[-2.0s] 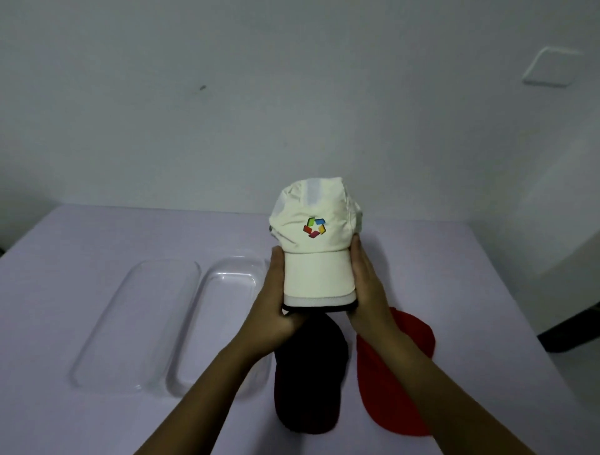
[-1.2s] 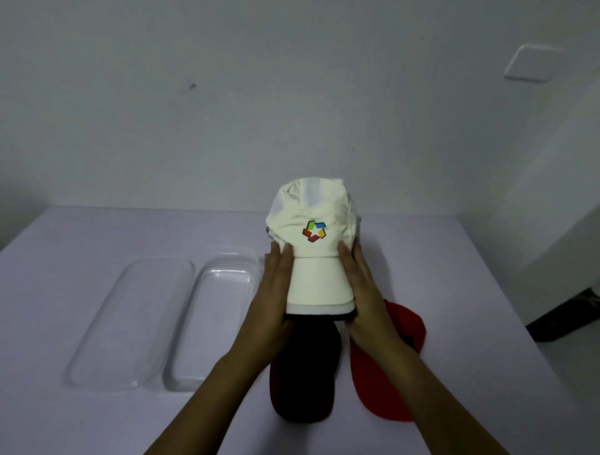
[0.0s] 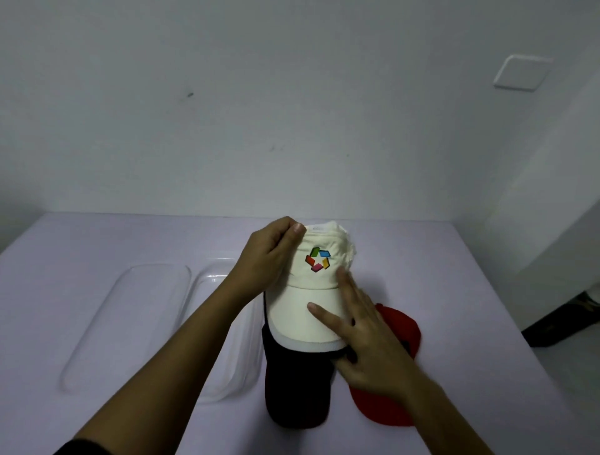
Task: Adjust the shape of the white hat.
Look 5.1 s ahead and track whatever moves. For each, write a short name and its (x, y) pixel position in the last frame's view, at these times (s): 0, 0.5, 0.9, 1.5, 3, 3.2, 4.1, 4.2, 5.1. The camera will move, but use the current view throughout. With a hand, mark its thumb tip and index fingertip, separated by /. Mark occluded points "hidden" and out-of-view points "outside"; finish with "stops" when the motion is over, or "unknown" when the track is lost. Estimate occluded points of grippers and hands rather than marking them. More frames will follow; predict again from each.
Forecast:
white cap with colorful star logo: (310, 284) (331, 312) (326, 323) (329, 304) (312, 277) (314, 277) (321, 285) (320, 285) (310, 300)
left hand: (300, 224)/(298, 245) (318, 228)/(307, 262) (338, 257)/(331, 271) (331, 235)/(339, 241) (274, 226)/(280, 240) (276, 219)/(281, 232) (321, 233)/(314, 234) (330, 237)/(321, 237) (341, 244)/(320, 240)
right hand: (334, 345)/(310, 297) (349, 251)/(343, 261) (350, 249)/(360, 276) (367, 257)/(326, 261) (336, 290)/(315, 270) (340, 287)/(320, 268) (339, 290)/(324, 271) (339, 290)/(324, 269) (320, 300)/(317, 278)

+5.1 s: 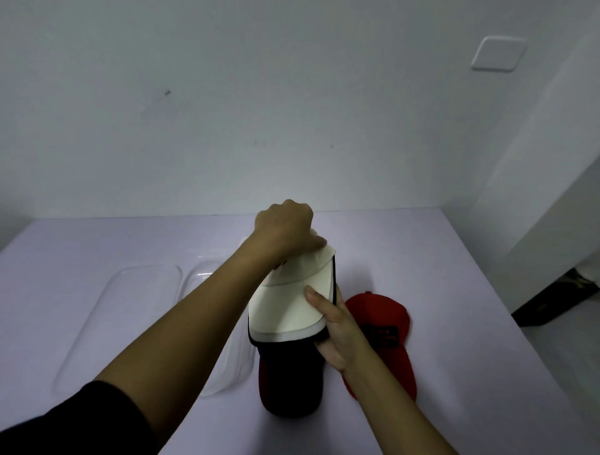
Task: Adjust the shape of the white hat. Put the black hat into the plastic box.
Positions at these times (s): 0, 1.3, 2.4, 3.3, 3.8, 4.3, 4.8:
white cap with colorful star logo: (292, 289) (299, 250) (294, 264) stops
black cap with maroon brim: (291, 373) (291, 373) (291, 373) (291, 373) (291, 373) (294, 360) (260, 316)
left hand: (321, 233)/(302, 230) (287, 254)/(290, 258) (281, 241)/(284, 239) (268, 230)/(268, 224) (286, 324)/(262, 303) (284, 321)/(272, 319) (234, 280)/(227, 273)
right hand: (301, 289)/(301, 268) (308, 253)/(308, 253) (305, 244)/(302, 236) (306, 242)/(310, 227) (297, 342)/(316, 300) (294, 337)/(308, 310) (252, 294)/(273, 260)

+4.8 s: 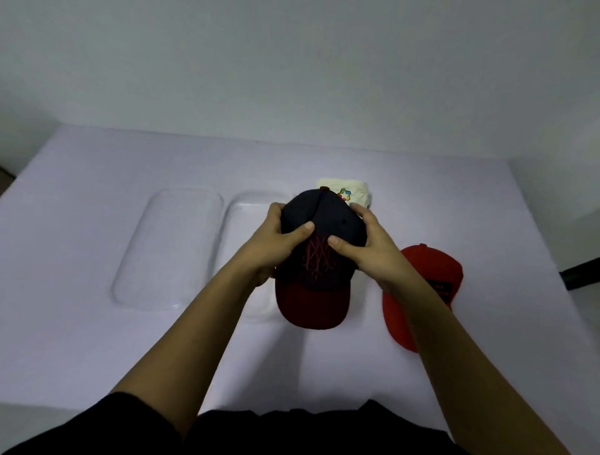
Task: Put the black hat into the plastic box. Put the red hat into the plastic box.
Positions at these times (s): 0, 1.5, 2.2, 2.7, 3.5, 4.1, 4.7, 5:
black cap with maroon brim: (319, 257) (245, 266) (245, 266) (245, 266) (238, 267) (237, 265) stops
red cap with black patch: (427, 289) (427, 289) (428, 297) (409, 279) (200, 136) (225, 137) (248, 200) (250, 204)
left hand: (305, 219)/(292, 209) (271, 203)/(262, 187) (422, 282)/(408, 270) (404, 255)/(403, 244) (193, 125)/(202, 105) (221, 136)/(225, 120) (227, 219)/(239, 216) (234, 217)/(240, 214)
right hand: (324, 236)/(343, 201) (326, 212)/(335, 193) (448, 266)/(445, 269) (432, 236)/(426, 237) (236, 250)/(270, 216) (242, 254)/(252, 230) (237, 249)/(244, 217) (236, 252)/(253, 229)

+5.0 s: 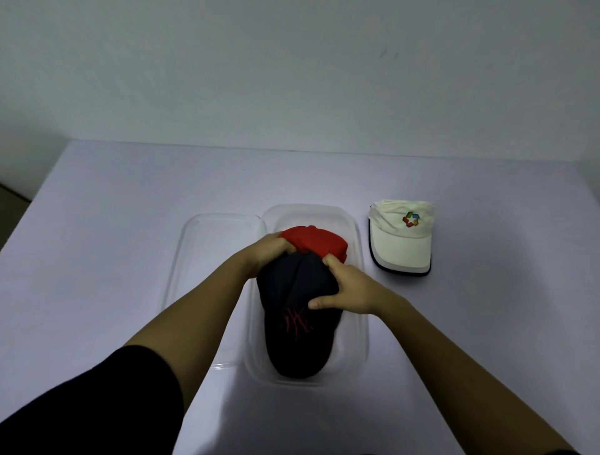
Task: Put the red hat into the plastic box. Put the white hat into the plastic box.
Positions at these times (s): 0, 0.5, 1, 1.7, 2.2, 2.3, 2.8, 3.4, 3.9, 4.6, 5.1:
white cap with colorful star logo: (401, 236) (401, 236) (401, 236) (401, 236) (401, 236) (401, 236) (401, 236) (401, 236) (414, 247) (403, 225) (303, 177)
black cap with maroon brim: (300, 313) (299, 313) (297, 315) (301, 315) (304, 316) (305, 317) (311, 324) stops
left hand: (295, 257)/(298, 251) (288, 252)/(284, 236) (272, 264)/(270, 257) (296, 274)/(288, 270) (299, 271)/(285, 265) (299, 272)/(285, 266) (314, 247)/(290, 218) (420, 224)/(386, 194) (419, 224)/(407, 217) (396, 200)/(385, 179) (280, 172)/(286, 151)
right hand: (308, 306)/(319, 273) (310, 297)/(330, 271) (324, 288)/(331, 288) (321, 290)/(324, 274) (323, 277)/(326, 260) (325, 278)/(328, 263) (342, 268)/(347, 241) (425, 229)/(440, 200) (427, 243)/(432, 217) (435, 216)/(415, 182) (342, 213)/(343, 201)

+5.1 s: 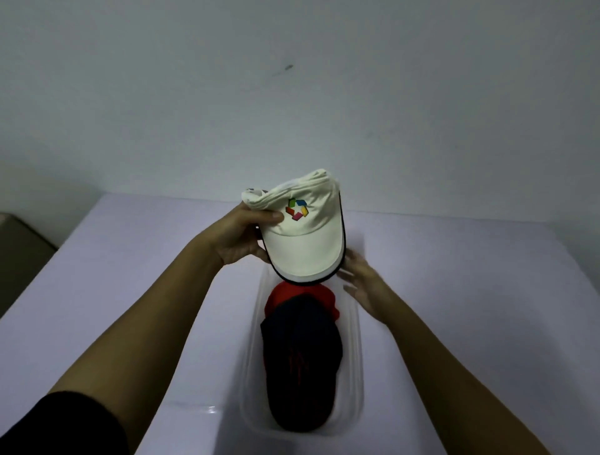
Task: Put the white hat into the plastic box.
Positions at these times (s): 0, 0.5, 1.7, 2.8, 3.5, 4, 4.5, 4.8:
white cap with colorful star logo: (302, 228) (291, 228) (306, 268) (311, 280) stops
red cap with black patch: (302, 293) (289, 290) (304, 302) stops
left hand: (283, 224)/(289, 207) (277, 225)/(264, 208) (298, 270)/(292, 254) (305, 278)/(294, 260) (296, 273)/(287, 272) (290, 268)/(285, 260) (289, 296)/(281, 289) (290, 330)/(288, 316)
right hand: (334, 259)/(337, 250) (296, 335)/(303, 290) (350, 286)/(350, 277) (342, 276)/(345, 277) (327, 277)/(334, 275) (330, 274)/(333, 271) (320, 296)/(329, 295) (325, 333)/(325, 325)

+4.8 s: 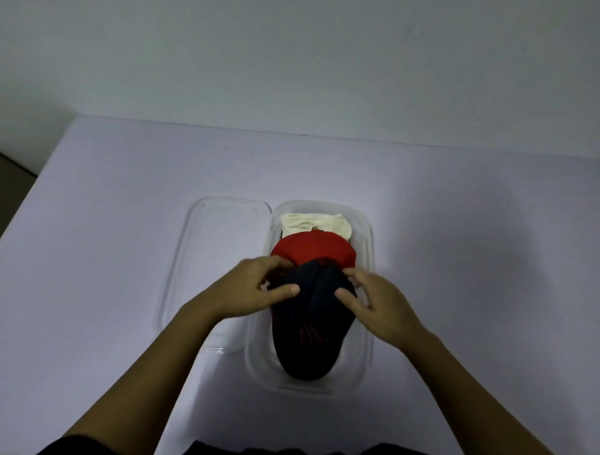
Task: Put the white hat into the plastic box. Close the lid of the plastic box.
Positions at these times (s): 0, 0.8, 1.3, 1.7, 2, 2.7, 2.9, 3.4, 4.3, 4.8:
clear plastic lid: (215, 267) (215, 267) (219, 271) (216, 272) (180, 206) (316, 297) stops
left hand: (299, 284)/(296, 266) (304, 271)/(299, 244) (217, 292)/(156, 286) (195, 276)/(151, 271) (147, 225)/(98, 186) (281, 281)/(263, 252) (276, 280)/(262, 252) (274, 286)/(263, 256) (276, 269)/(267, 245) (309, 232)/(299, 203)
right hand: (338, 288)/(336, 275) (321, 281)/(333, 254) (321, 282)/(333, 253) (343, 302)/(365, 268) (336, 293)/(354, 258) (359, 276)/(380, 260) (357, 274)/(375, 260) (351, 282)/(375, 260) (337, 279)/(361, 250) (335, 280)/(362, 249)

